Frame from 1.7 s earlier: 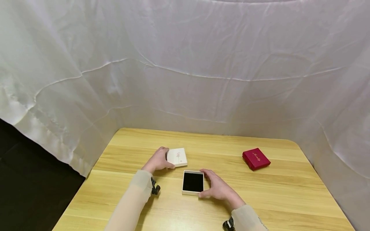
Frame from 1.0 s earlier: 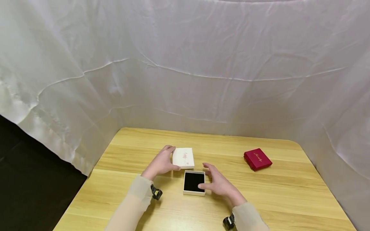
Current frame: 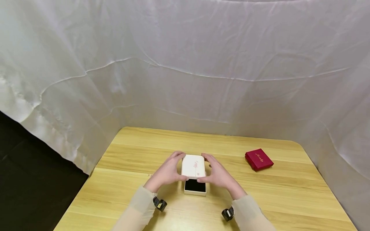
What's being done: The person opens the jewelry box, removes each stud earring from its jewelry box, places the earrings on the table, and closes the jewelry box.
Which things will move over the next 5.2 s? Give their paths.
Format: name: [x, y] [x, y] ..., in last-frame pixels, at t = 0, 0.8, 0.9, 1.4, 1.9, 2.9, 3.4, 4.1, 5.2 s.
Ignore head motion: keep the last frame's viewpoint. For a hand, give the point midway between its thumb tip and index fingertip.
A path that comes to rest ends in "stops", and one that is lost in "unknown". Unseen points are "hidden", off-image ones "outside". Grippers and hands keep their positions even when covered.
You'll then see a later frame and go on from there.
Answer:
white jewelry box lid: [193, 166] [196, 176] [196, 177] [196, 179] stops
white jewelry box base with black insert: [195, 185] [195, 185] [195, 185] [195, 185] [195, 185] [195, 185] [195, 185] [195, 185] [199, 193]
left hand: [188, 166] [189, 176] [189, 176] [189, 179] stops
right hand: [200, 166] [204, 176] [203, 177] [203, 179] [203, 179] [203, 181] [202, 182] [203, 182] [205, 179]

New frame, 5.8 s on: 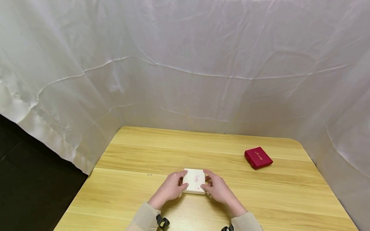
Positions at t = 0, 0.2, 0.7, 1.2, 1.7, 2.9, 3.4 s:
white jewelry box lid: [194, 180] [190, 179] [180, 178] [171, 176] [168, 175] stops
white jewelry box base with black insert: [194, 193] [190, 192] [180, 190] [170, 189] [167, 188] hidden hidden
left hand: [189, 177] [185, 176] [175, 175] [166, 173] [163, 172] [173, 165] [197, 168]
right hand: [202, 177] [199, 177] [189, 175] [181, 174] [178, 174] [213, 165] [245, 162]

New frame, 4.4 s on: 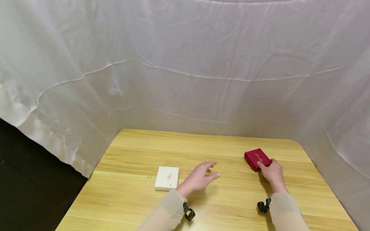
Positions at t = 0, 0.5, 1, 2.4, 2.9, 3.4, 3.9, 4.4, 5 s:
red jewelry box lid with gold lettering: [258, 158] [255, 160] [252, 163] [237, 168] [225, 171] [214, 175] [206, 179] [205, 181] [204, 182]
red jewelry box base with black insert: [254, 168] [252, 170] [249, 174] [235, 180] [224, 184] [213, 188] [206, 192] [205, 194] [205, 195]
left hand: [219, 168] [227, 168] [235, 168] [228, 165] [218, 168] [206, 173] [199, 178] [197, 181] [197, 185]
right hand: [267, 160] [265, 161] [260, 165] [245, 169] [232, 170] [221, 172] [214, 176] stops

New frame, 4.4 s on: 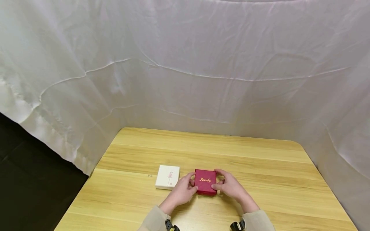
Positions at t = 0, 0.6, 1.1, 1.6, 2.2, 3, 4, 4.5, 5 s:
right hand: [214, 178] [216, 177] [211, 181] stops

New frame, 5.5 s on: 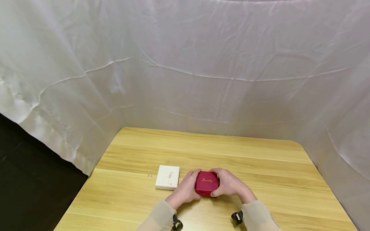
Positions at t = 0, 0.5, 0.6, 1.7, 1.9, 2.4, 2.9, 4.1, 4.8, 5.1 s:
red jewelry box lid with gold lettering: [207, 181] [207, 181] [207, 181] [218, 172] [221, 170] [224, 162] stops
red jewelry box base with black insert: [206, 196] [207, 195] [207, 195] [207, 188] stops
right hand: [210, 183] [211, 183] [211, 183] [222, 175] [225, 172] [228, 165] [228, 165] [228, 163] [215, 181] [213, 182]

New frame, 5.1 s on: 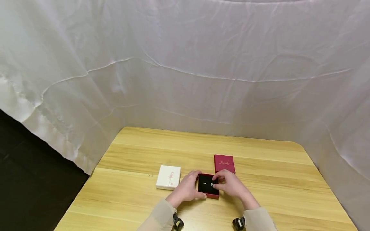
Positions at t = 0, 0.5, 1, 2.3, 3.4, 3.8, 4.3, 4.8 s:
small star stud earring: [212, 185] [212, 184] [212, 184] [218, 185] [243, 186] [244, 185] [244, 186] hidden
right hand: [214, 183] [213, 184] [213, 186] [220, 185] [245, 185] [245, 186] [246, 180] [227, 181]

